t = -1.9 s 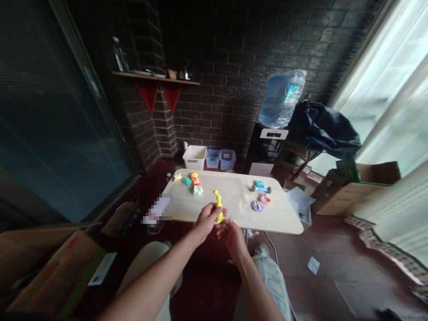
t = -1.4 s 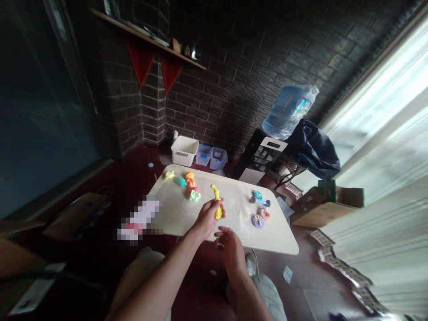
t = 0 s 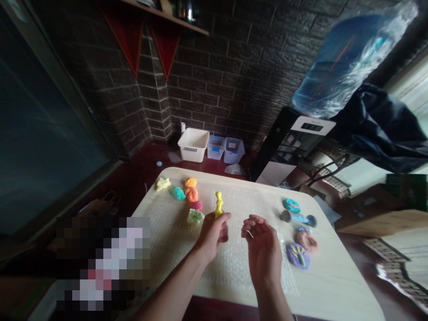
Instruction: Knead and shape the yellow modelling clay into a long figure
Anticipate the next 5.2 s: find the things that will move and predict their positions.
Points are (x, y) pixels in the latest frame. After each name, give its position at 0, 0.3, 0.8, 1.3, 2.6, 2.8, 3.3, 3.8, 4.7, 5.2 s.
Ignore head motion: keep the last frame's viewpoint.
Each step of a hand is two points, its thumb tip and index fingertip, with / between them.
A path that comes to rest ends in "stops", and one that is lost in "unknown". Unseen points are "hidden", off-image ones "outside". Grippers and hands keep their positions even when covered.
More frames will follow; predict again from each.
yellow modelling clay strip: (219, 209) (221, 212) (221, 211) (223, 215) (231, 220) (228, 225) (240, 216) (254, 220) (257, 223) (257, 223)
left hand: (233, 215)/(224, 222) (237, 221)/(225, 229) (237, 223)/(226, 225) (226, 212)/(228, 216) (235, 221)/(245, 221) (225, 213)/(240, 215) (230, 210)/(231, 208) (239, 219)/(237, 217) (243, 221)/(239, 217) (240, 217)/(240, 220)
right hand: (264, 221)/(253, 219) (263, 221)/(252, 219) (256, 222)/(246, 220) (253, 220)/(245, 218) (221, 234)/(223, 239) (230, 227)/(226, 228) (253, 216)/(246, 215) (266, 215)/(261, 216) (248, 219)/(245, 217) (249, 218)/(246, 221)

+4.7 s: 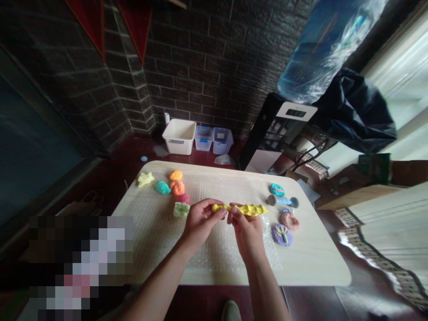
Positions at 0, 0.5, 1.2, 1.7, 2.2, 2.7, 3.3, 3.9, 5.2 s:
yellow modelling clay strip: (242, 210) (242, 210) (231, 209) (224, 206) (224, 205) (221, 209) (213, 210) (203, 228) (206, 235)
left hand: (228, 209)/(225, 206) (225, 206)/(225, 209) (218, 202)/(222, 205) (223, 205)/(225, 206) (225, 210)/(224, 204) (224, 208)/(222, 209) (204, 188)/(210, 193) (197, 190)/(191, 211) (202, 198)/(195, 214)
right hand: (233, 207)/(231, 205) (234, 206)/(232, 209) (227, 208)/(225, 220) (231, 209)/(223, 216) (225, 212)/(223, 214) (222, 215)/(220, 217) (211, 219)/(213, 224) (206, 220)/(203, 221) (214, 215)/(209, 222)

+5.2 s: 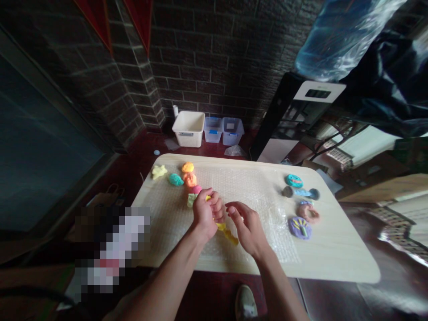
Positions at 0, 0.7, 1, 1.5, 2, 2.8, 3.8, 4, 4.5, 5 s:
yellow modelling clay strip: (221, 226) (221, 226) (223, 218) (226, 197) (234, 208) (249, 201) (255, 223) (254, 224) (258, 227) (256, 228)
left hand: (214, 190)/(209, 206) (216, 190)/(210, 205) (209, 181)/(219, 192) (221, 184)/(223, 187) (236, 194)/(239, 194) (241, 205)/(238, 202) (244, 206)/(242, 212) (244, 205)/(240, 214) (255, 226)/(247, 237) (253, 232)/(247, 239)
right hand: (228, 207)/(223, 214) (230, 205)/(224, 213) (234, 204)/(226, 219) (226, 207)/(227, 210) (234, 203)/(231, 195) (257, 196)/(248, 192) (274, 193)/(274, 214) (274, 191)/(272, 211) (284, 201)/(281, 218) (281, 204)/(283, 222)

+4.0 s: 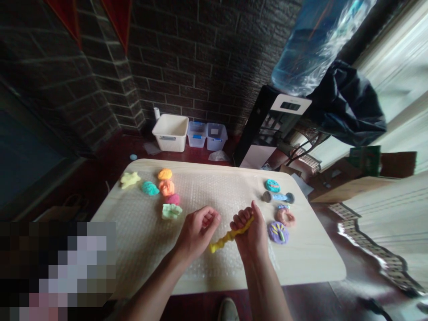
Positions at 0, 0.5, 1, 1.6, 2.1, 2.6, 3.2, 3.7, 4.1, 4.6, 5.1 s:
yellow modelling clay strip: (233, 234) (237, 237) (235, 238) (236, 238) (241, 235) (241, 233) (231, 233) (200, 205) (193, 212) (188, 223) (196, 231)
left hand: (222, 214)/(219, 223) (233, 236)/(226, 249) (232, 242)/(226, 251) (234, 243)/(227, 253) (235, 240)/(230, 252) (233, 239)/(231, 247) (234, 232)/(232, 242) (202, 195)/(200, 199) unknown
right hand: (252, 198)/(251, 218) (262, 208)/(259, 225) (259, 210)/(260, 229) (256, 211)/(260, 230) (253, 210)/(257, 229) (253, 206)/(254, 224) (234, 208)/(228, 212) (204, 223)/(200, 218) (198, 226)/(203, 241) (194, 240)/(195, 237) (199, 226)/(201, 223)

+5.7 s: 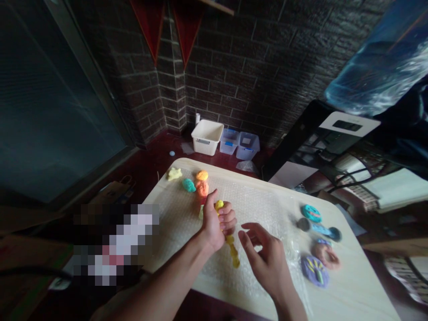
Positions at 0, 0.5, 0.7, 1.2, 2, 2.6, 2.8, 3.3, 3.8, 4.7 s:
yellow modelling clay strip: (229, 240) (231, 243) (232, 242) (222, 224) (223, 229) (223, 224) (222, 225) (220, 225) (222, 223) (229, 217)
left hand: (219, 191)/(219, 215) (226, 195)/(221, 216) (224, 195)/(219, 215) (217, 191)/(210, 207) (220, 194)/(211, 209) (220, 194)/(213, 210) (221, 194)/(214, 209) (217, 192)/(216, 211) (217, 190)/(213, 206) (215, 189)/(225, 201)
right hand: (240, 231)/(238, 231) (243, 231)/(242, 230) (242, 231)/(241, 231) (229, 237)/(228, 253) (229, 240)/(233, 255) (231, 239)/(235, 254) (229, 241)/(236, 255) (229, 240)/(236, 256) (230, 240)/(236, 256) (230, 235)/(230, 236)

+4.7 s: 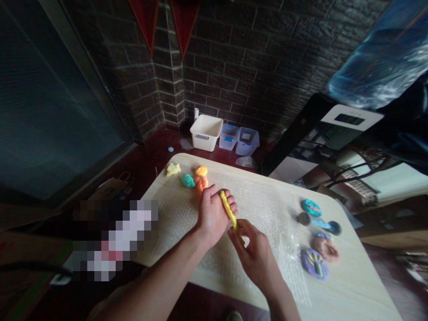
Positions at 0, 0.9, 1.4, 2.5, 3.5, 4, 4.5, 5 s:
yellow modelling clay strip: (229, 212) (263, 224) (271, 230) (286, 251) (288, 254) (291, 253) (289, 257) (286, 255)
left hand: (215, 184)/(225, 196) (268, 235)/(280, 227) (264, 237)/(262, 237) (267, 252)/(274, 257) (267, 254)/(273, 262) (266, 255)/(273, 258) (264, 255)/(271, 259) (263, 254)/(270, 258)
right hand: (230, 230)/(231, 231) (269, 216)/(262, 203) (296, 220)/(287, 216) (309, 232)/(307, 253) (312, 234)/(306, 252) (312, 231)/(304, 250) (318, 233)/(311, 253) (319, 235)/(315, 256)

